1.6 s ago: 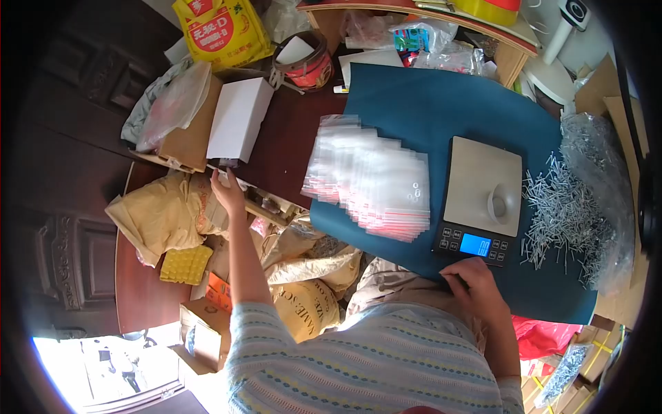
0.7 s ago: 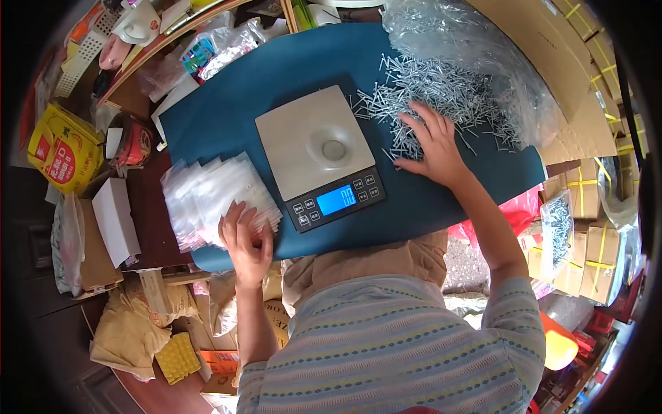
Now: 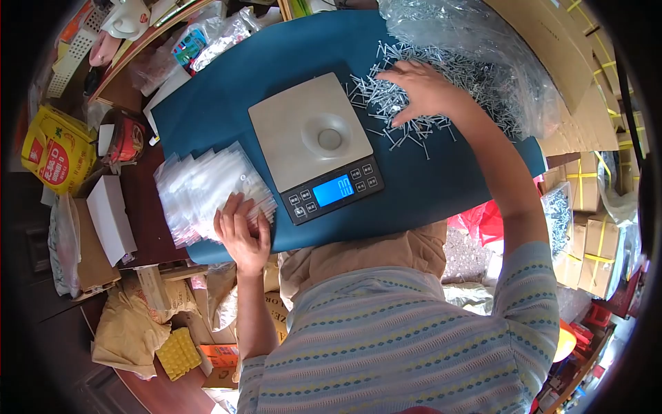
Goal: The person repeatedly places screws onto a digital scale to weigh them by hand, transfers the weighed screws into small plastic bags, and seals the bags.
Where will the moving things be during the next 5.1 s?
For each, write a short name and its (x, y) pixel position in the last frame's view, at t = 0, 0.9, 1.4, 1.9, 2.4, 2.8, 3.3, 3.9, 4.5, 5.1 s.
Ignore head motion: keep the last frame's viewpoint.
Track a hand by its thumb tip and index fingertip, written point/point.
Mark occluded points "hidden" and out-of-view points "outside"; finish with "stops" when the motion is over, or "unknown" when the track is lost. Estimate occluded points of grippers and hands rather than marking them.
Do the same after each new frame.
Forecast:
small clear zip bag: hidden hidden hidden hidden hidden (243, 210) (241, 243) (253, 244) (294, 233) (323, 237)
handful of silver screws: hidden (402, 79) (396, 70) (390, 74) (317, 137) (322, 133) stops
left hand: (259, 214)/(250, 202) (258, 214)/(250, 202) (249, 213)/(248, 204) (252, 215)/(250, 210) (254, 214)/(251, 207) (218, 219)/(215, 206) (232, 229)/(226, 235) (247, 229)/(239, 230) (299, 233)/(290, 223) (320, 260)/(308, 262)
right hand: (403, 122)/(380, 77) (394, 93)/(383, 76) (386, 81)/(379, 68) (378, 89)/(372, 75) (317, 142)/(308, 128) (381, 84)/(376, 76) (404, 69)/(394, 71) (393, 89)/(392, 80) (346, 120)/(334, 96) (359, 192)/(366, 198)

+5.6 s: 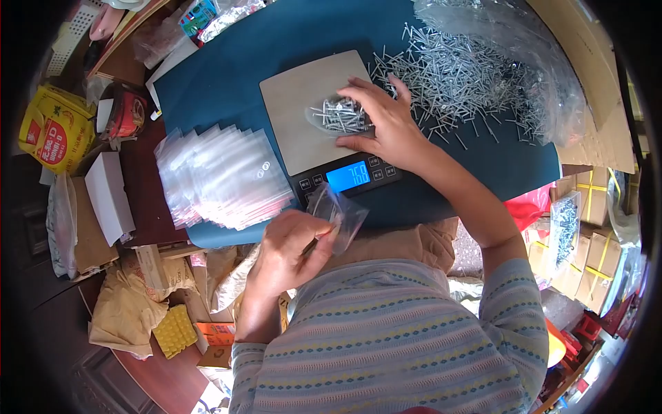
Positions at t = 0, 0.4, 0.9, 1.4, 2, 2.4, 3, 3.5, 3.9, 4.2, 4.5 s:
small clear plastic cup: (337, 117) (345, 174) (346, 120) stops
small clear zip bag: (337, 217) (332, 198) (327, 190) (338, 217) (356, 220) (350, 216) (362, 233) (341, 229) (226, 267) (215, 250) (242, 243)
handful of silver screws: (339, 116) (341, 181) (325, 191) (330, 225) (354, 219) (346, 216) (359, 233) (275, 256) (224, 268) (216, 251) (242, 244)
left hand: (326, 234)/(325, 228) (340, 205)/(343, 199) (319, 204)/(317, 203) (345, 222)/(342, 208) (338, 234)/(325, 233) (335, 239)/(324, 240) (347, 247)/(341, 246) (344, 242)/(336, 238) (213, 273)/(208, 277) (221, 262)/(218, 261) (240, 250)/(234, 244)
right hand: (343, 142)/(342, 90) (351, 188)/(325, 168) (356, 148)/(342, 103) (358, 216)/(368, 212) (379, 235)/(408, 218) (448, 120)/(454, 119) (458, 119)/(465, 121) (349, 230)/(353, 220) (412, 150)/(405, 146) (404, 158)/(398, 154) (410, 152)/(405, 148)

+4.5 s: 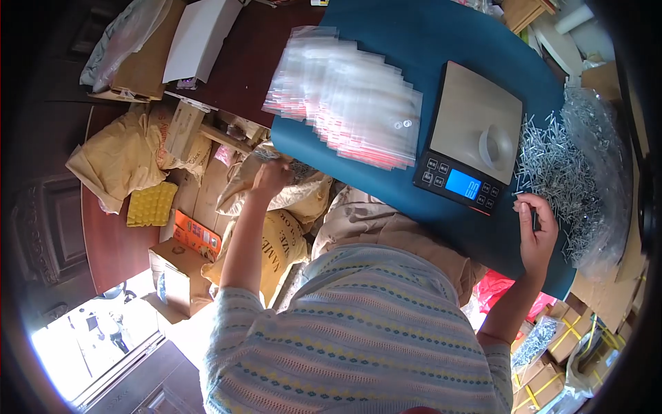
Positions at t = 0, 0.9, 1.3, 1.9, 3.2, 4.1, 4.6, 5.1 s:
handful of silver screws: hidden hidden hidden hidden (559, 163) (499, 150) stops
left hand: (288, 174)/(285, 165) (232, 138)/(228, 142) (229, 143)/(219, 135) (398, 169)/(408, 152) (395, 161)/(408, 147) (395, 165)/(413, 149) (453, 222)/(463, 212) (452, 218)/(457, 212)
right hand: (522, 204)/(521, 199) (520, 204)/(517, 197) (539, 181)/(543, 169) (529, 165)/(545, 151) (549, 165)/(552, 159) (538, 152)/(545, 148) (524, 199)/(525, 201) (521, 171)/(528, 160)

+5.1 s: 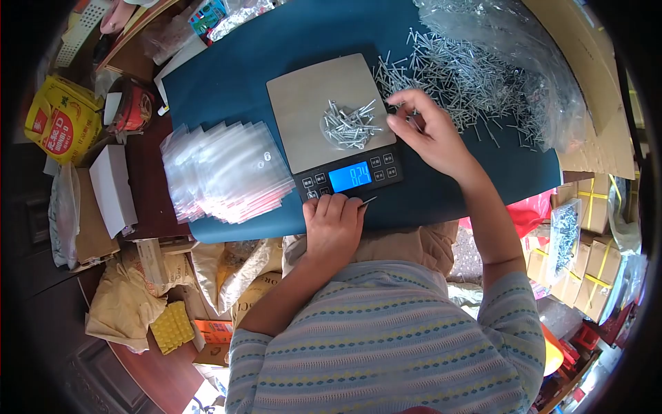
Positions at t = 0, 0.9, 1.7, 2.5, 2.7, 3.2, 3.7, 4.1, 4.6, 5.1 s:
small clear zip bag: hidden hidden hidden hidden hidden (263, 167) (263, 170) (332, 226) (367, 261) (355, 223)
single silver screw: (367, 201) (362, 207) (369, 214) (383, 217) (416, 138) hidden hidden hidden hidden hidden
left hand: (362, 210)/(360, 204) (353, 218)/(350, 213) (356, 225)/(355, 219) (355, 236)/(354, 225) (289, 207)/(284, 197) (269, 198)/(265, 183) (247, 191)/(245, 179) (335, 261)/(336, 256) (362, 284)/(348, 277) (352, 257)/(350, 250)
right hand: (388, 123)/(392, 104) (420, 85)/(425, 82) (368, 120)/(373, 99) (392, 212)/(391, 206) (419, 143)/(421, 138) (415, 112)/(422, 105) (369, 146)/(370, 92) (342, 258)/(346, 236) (380, 235)/(394, 232) (343, 156)/(353, 98)

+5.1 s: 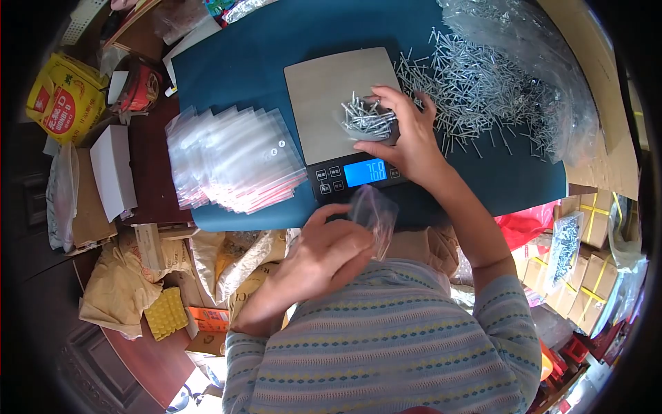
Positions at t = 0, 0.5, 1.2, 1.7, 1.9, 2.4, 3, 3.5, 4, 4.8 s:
small clear plastic cup: (367, 119) (377, 181) (368, 117) stops
small clear zip bag: (372, 220) (365, 209) (344, 183) (363, 214) (363, 219) (321, 229) hidden hidden hidden hidden
handful of silver screws: (367, 117) (377, 188) (340, 188) (330, 207) (327, 212) (318, 228) hidden hidden hidden hidden
handful of silver screws: hidden hidden hidden hidden hidden hidden (437, 110) (464, 95) (368, 115) (368, 116)
left hand: (365, 255)/(364, 249) (357, 211)/(372, 201) (326, 198)/(327, 193) (362, 226)/(361, 217) (365, 234)/(363, 229) (291, 255)/(291, 254) (235, 256)/(232, 253) (252, 255)/(248, 246) (267, 250)/(267, 240) (272, 182)/(277, 167)
right hand: (361, 150)/(377, 92) (391, 190)/(365, 176) (378, 171)/(372, 138) (371, 227)/(388, 218) (365, 238)/(389, 227) (406, 190)/(411, 168) (423, 121)/(435, 96) (451, 101)/(451, 91) (373, 122)/(366, 107) (433, 128)/(440, 116)

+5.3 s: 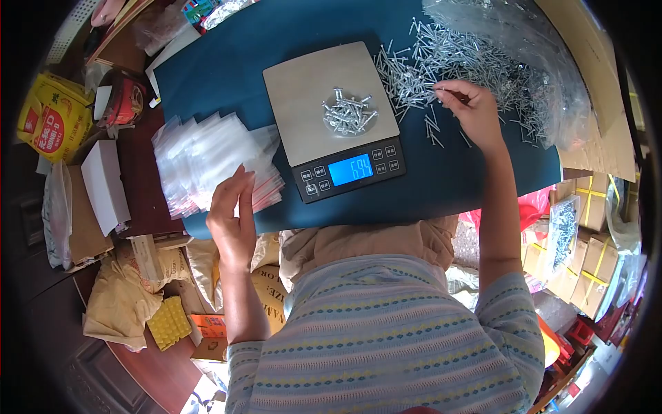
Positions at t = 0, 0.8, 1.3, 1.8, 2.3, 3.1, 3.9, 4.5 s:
small clear plastic cup: (348, 115) (348, 115) (348, 115) (348, 115) (348, 115) (347, 163) (348, 106) (348, 106)
small clear zip bag: (253, 160) (308, 193) (382, 274) (384, 251) (354, 222) (333, 183) (336, 199) (340, 207)
handful of silver screws: (349, 113) (349, 113) (349, 113) (349, 113) (349, 113) (335, 173) (334, 201) hidden
left hand: (247, 186)/(248, 171) (296, 224)/(303, 202) (373, 292)/(366, 281) (351, 295)/(342, 284) (351, 262)/(352, 254) (339, 191)/(350, 176) (324, 221)/(318, 213) (344, 221)/(342, 213)
right hand: (438, 92)/(435, 87) (361, 205)/(355, 173) (398, 269)/(414, 263) (409, 164)/(410, 160) (368, 141)/(367, 84) (363, 156)/(324, 137) (357, 179)/(371, 168) (341, 227)/(369, 213)

